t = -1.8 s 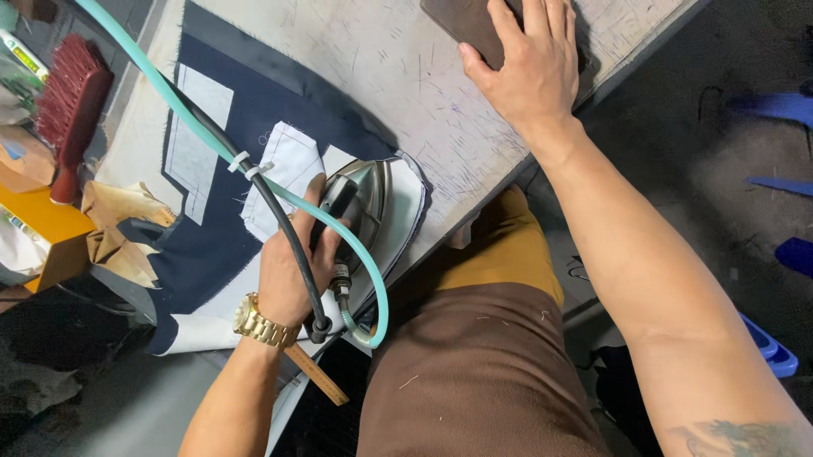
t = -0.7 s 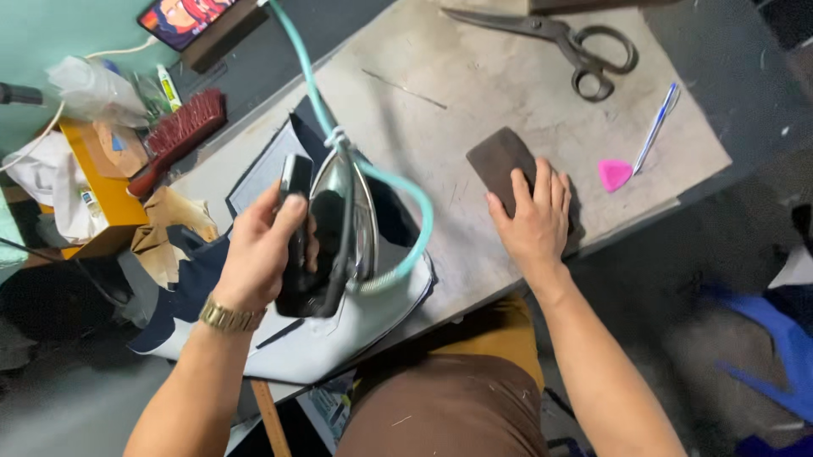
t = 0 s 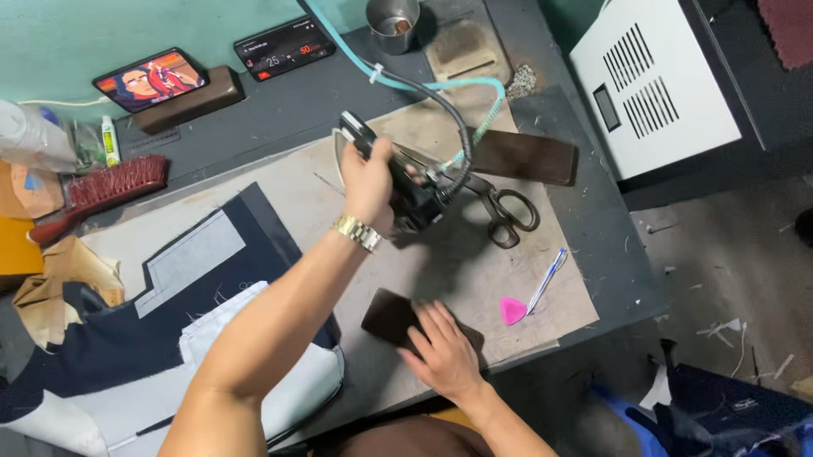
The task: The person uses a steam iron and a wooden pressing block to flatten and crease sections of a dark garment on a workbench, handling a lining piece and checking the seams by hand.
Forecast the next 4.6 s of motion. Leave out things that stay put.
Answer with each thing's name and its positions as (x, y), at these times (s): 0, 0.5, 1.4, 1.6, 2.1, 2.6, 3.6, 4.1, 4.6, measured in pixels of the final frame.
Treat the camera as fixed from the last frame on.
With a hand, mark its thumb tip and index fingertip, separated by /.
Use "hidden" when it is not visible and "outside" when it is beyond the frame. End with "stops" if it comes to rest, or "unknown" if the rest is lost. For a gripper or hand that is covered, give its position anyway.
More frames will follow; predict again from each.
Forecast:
steam iron: (391, 180) (417, 224) (399, 239) stops
dark wooden pressing block: (413, 328) (408, 351) (241, 397) (253, 400) (240, 393) (249, 378) (391, 365) (342, 406) (342, 406)
navy lined jacket panel: (171, 324) (171, 324) (171, 324) (171, 324) (171, 324) (171, 324) (171, 324) (171, 324) (169, 355)
left hand: (389, 138)/(377, 147) (413, 309)/(411, 289) (264, 409)/(265, 378) (274, 411)/(283, 382) (268, 394)/(285, 365) (272, 376)/(293, 353) (285, 378)/(284, 376) (322, 414)/(310, 396) outside/(188, 451)
right hand: (396, 344)/(411, 331) (422, 268)/(442, 246) (375, 374)/(381, 364) (369, 384)/(375, 376) (364, 401)/(368, 393) (376, 402)/(382, 393) (427, 352)/(438, 326) (353, 363)/(346, 353) (285, 378)/(274, 378)

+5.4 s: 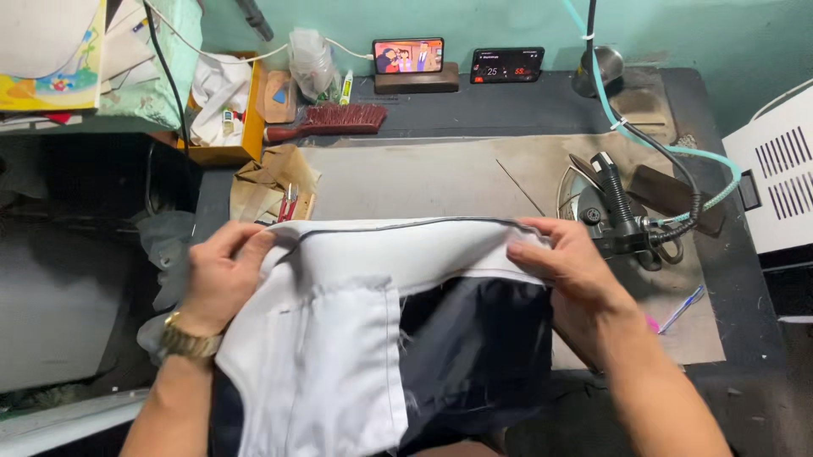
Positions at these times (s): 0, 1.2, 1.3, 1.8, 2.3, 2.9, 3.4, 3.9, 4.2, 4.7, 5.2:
navy lined jacket panel: (387, 324) (371, 286) (374, 271) (355, 293) (435, 322) (432, 343) (444, 338) (416, 333) (404, 324) (396, 333) (388, 322)
left hand: (269, 233)/(271, 237) (401, 289)/(407, 285) (394, 291)/(401, 283) (232, 201)/(232, 206) (385, 318)/(398, 305) (388, 322)/(401, 319) (398, 312)/(407, 302) (395, 327)/(407, 298) (343, 280)/(357, 283) (381, 307)/(382, 293) (388, 293)/(389, 289)
right hand: (499, 257)/(498, 229) (463, 295)/(493, 253) (462, 266)/(480, 226) (396, 274)/(376, 274) (519, 288)/(505, 288) (554, 320)/(519, 290) (569, 324)/(603, 349) (448, 311)/(441, 291) (547, 264)/(540, 262) (408, 311)/(410, 283) (407, 296)/(412, 280)

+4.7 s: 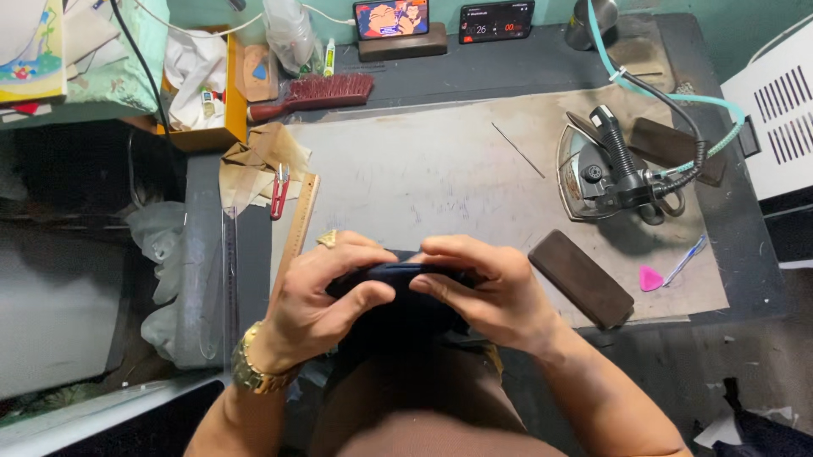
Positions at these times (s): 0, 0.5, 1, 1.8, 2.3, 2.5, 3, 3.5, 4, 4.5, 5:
navy lined jacket panel: (409, 305) (399, 293) (395, 290) (406, 281) (410, 279) (413, 281) (406, 294) (418, 293) (414, 296) (421, 289) (460, 244)
left hand: (393, 278)/(392, 264) (397, 265)/(398, 260) (407, 268)/(410, 260) (408, 249)/(412, 250) (410, 243)/(417, 242) (414, 245)/(420, 253) (410, 261)/(414, 264) (424, 270)/(421, 273) (401, 257)/(403, 269) (421, 246)/(422, 251) (455, 196)/(460, 188)
right hand: (419, 282)/(420, 252) (417, 266)/(421, 248) (419, 262)/(418, 254) (422, 253)/(414, 246) (423, 254)/(423, 233) (434, 252)/(422, 246) (428, 264)/(415, 254) (444, 266)/(419, 262) (445, 283)/(444, 254) (440, 251)/(440, 256) (465, 216)/(469, 181)

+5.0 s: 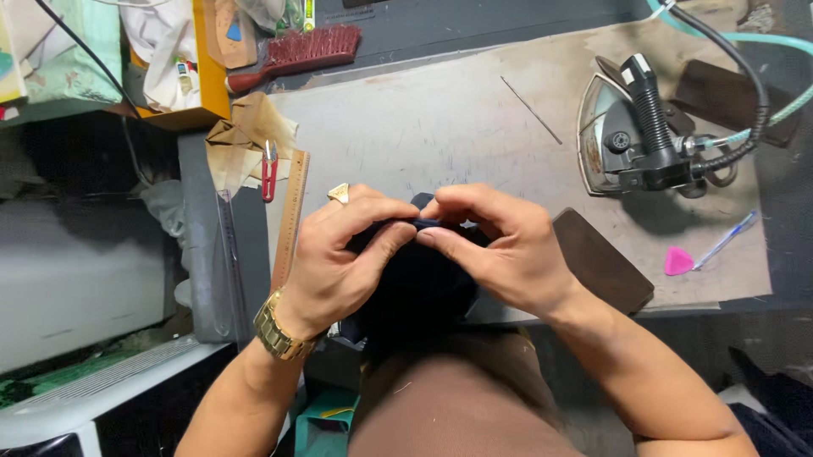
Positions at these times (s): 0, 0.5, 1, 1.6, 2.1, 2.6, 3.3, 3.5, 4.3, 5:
navy lined jacket panel: (417, 279) (429, 248) (432, 249) (461, 261) (465, 269) (465, 265) (452, 262) (451, 261) (460, 264) (437, 256)
left hand: (410, 225)/(415, 215) (369, 190)/(380, 194) (367, 195)/(375, 198) (425, 211)/(432, 202) (435, 214)/(440, 210) (432, 221)/(440, 217) (409, 199)/(418, 204) (414, 199)/(428, 196) (434, 207)/(443, 206) (408, 171)/(413, 175)
right hand: (429, 240)/(432, 199) (445, 218)/(440, 183) (462, 209)/(442, 200) (454, 213)/(444, 191) (452, 218)/(437, 207) (455, 224)/(455, 207) (447, 221)/(437, 192) (446, 210)/(444, 190) (455, 214)/(444, 205) (457, 220)/(441, 203)

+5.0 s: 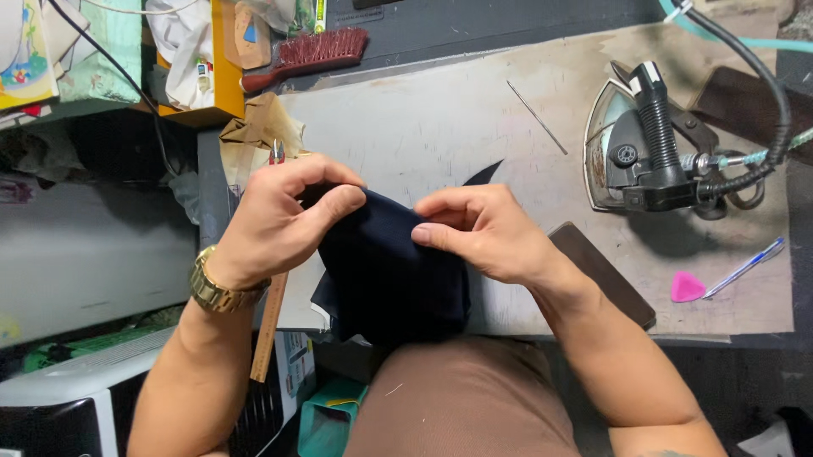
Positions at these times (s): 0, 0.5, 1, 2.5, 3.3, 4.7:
navy lined jacket panel: (394, 269) (385, 270) (394, 285) (401, 284) (401, 285) (413, 290)
left hand: (361, 185)/(367, 188) (388, 191)/(389, 200) (417, 206)/(420, 213) (407, 207)/(410, 212) (399, 221)/(406, 222) (435, 240)/(443, 233)
right hand: (423, 232)/(409, 215) (472, 247)/(467, 224) (436, 221)/(441, 215) (427, 222)/(431, 205) (444, 235)/(450, 221) (451, 246)/(463, 203)

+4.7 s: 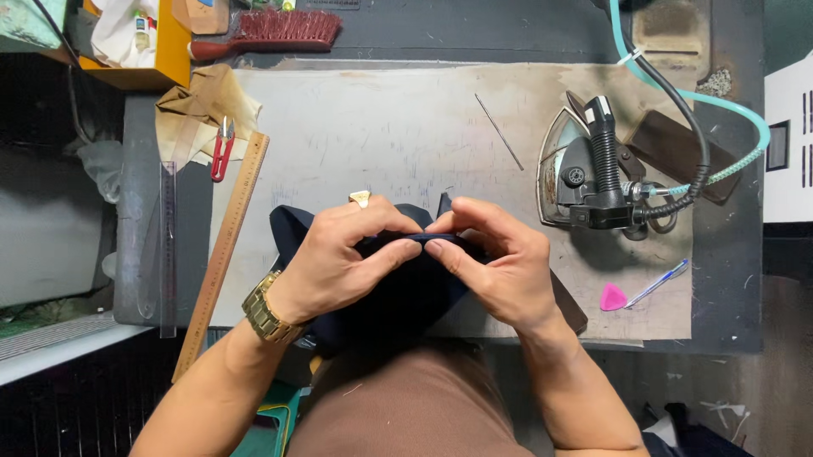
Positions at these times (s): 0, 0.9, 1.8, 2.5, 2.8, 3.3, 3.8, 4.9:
navy lined jacket panel: (387, 289) (386, 292) (385, 293) (388, 286) (395, 270) (394, 261) (113, 214) (297, 174)
left hand: (416, 241)/(425, 233) (413, 234)/(417, 240) (402, 245)/(410, 241) (389, 229)/(395, 237) (364, 220)/(376, 223) (328, 225)/(332, 213) outside (319, 321)/(311, 327)
right hand: (427, 247)/(443, 206) (429, 246)/(417, 232) (427, 246)/(430, 233) (437, 238)/(448, 214) (481, 199)/(489, 179) (512, 194)/(522, 186) (394, 123)/(366, 114) (378, 292)/(392, 288)

